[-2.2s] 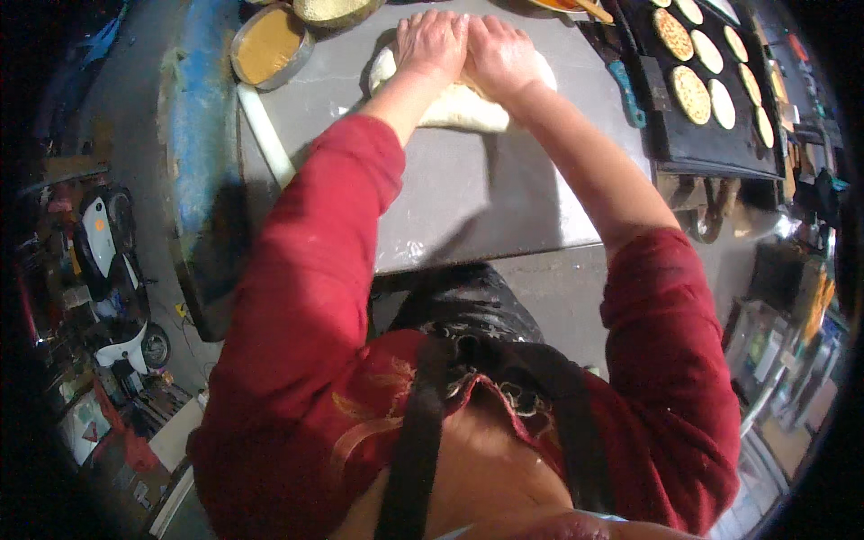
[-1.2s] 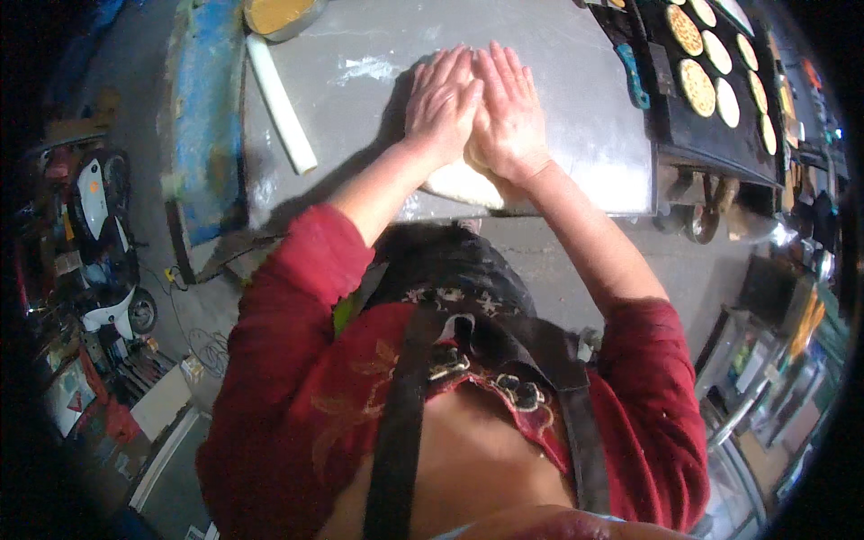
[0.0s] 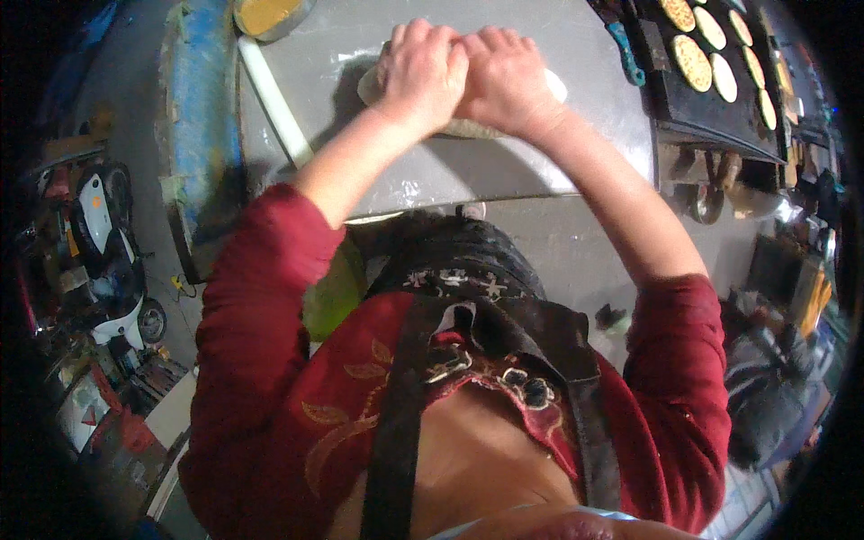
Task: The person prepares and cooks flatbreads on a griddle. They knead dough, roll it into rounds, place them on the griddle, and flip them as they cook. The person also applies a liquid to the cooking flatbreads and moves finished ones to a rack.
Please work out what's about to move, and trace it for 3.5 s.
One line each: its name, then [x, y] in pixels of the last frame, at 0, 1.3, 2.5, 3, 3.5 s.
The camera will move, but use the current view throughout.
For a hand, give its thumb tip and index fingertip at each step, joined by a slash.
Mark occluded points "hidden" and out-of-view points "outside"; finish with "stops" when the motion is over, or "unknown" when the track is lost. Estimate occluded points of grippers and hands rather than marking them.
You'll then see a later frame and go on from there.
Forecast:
large piece of white dough: [463, 94] [459, 110] [449, 91] [444, 100] [446, 91]
left hand: [464, 51]/[456, 38] [471, 160]/[466, 108] [420, 61]/[398, 30] [491, 65]/[485, 26] [533, 81]/[535, 52]
right hand: [453, 83]/[465, 40] [461, 194]/[468, 118] [376, 96]/[353, 57] [432, 94]/[429, 62] [464, 88]/[465, 62]

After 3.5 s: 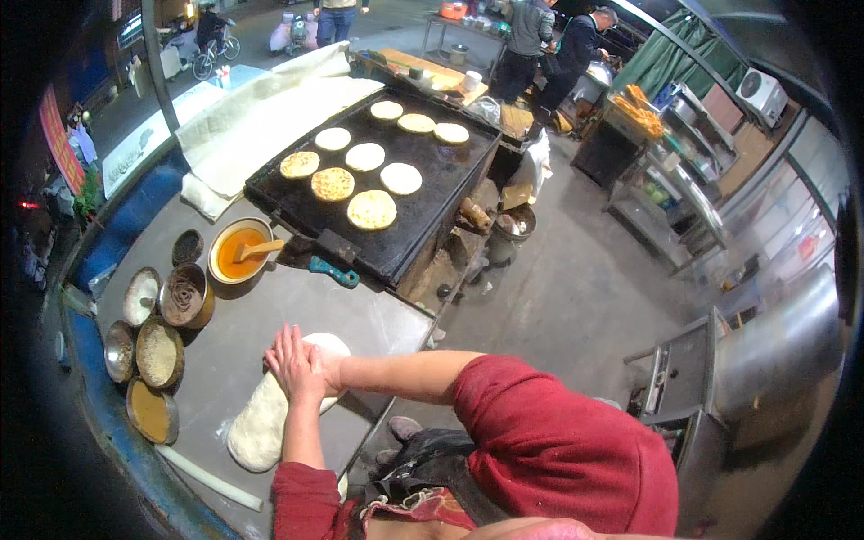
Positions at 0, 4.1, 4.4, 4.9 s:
left hand: [315, 349]/[299, 330] outside [269, 491]/[250, 478] [271, 491]/[251, 482]

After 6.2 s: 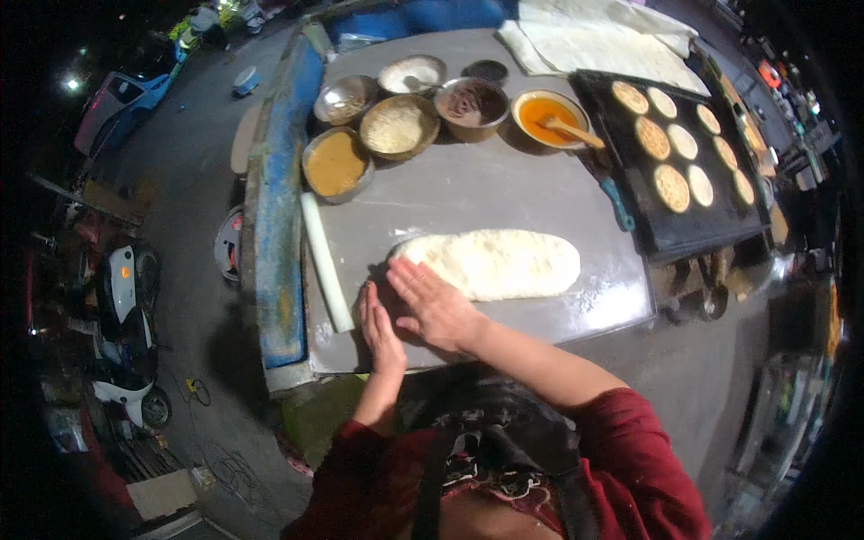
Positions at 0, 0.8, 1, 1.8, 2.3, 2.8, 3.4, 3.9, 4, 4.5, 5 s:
large piece of white dough: [486, 265] [481, 273] [480, 273] [477, 270] [483, 271] [476, 263] [487, 268] [485, 265] [485, 263] [486, 271] [469, 269]
white rolling pin: [324, 263] [324, 263] [324, 263] [324, 263] [324, 263] [324, 263] [372, 265] [511, 241] [514, 236] [515, 319] [439, 279]
left hand: [377, 306]/[371, 285] [437, 275]/[428, 261] [423, 301]/[418, 277] [504, 250]/[492, 213] [558, 249]/[554, 216] [426, 265]/[417, 234] [382, 334]/[363, 302] [469, 204]/[446, 173] [470, 193]/[443, 162] [454, 328]/[469, 302] [399, 258]/[378, 228]
right hand: [401, 321]/[404, 271] [541, 274]/[549, 255] [527, 294]/[528, 270] [463, 281]/[451, 245] [513, 267]/[519, 226] [510, 236]/[524, 202] [549, 280]/[566, 240] [540, 207]/[557, 175] [538, 200]/[553, 167] [565, 317]/[565, 296] [478, 264]/[493, 222]

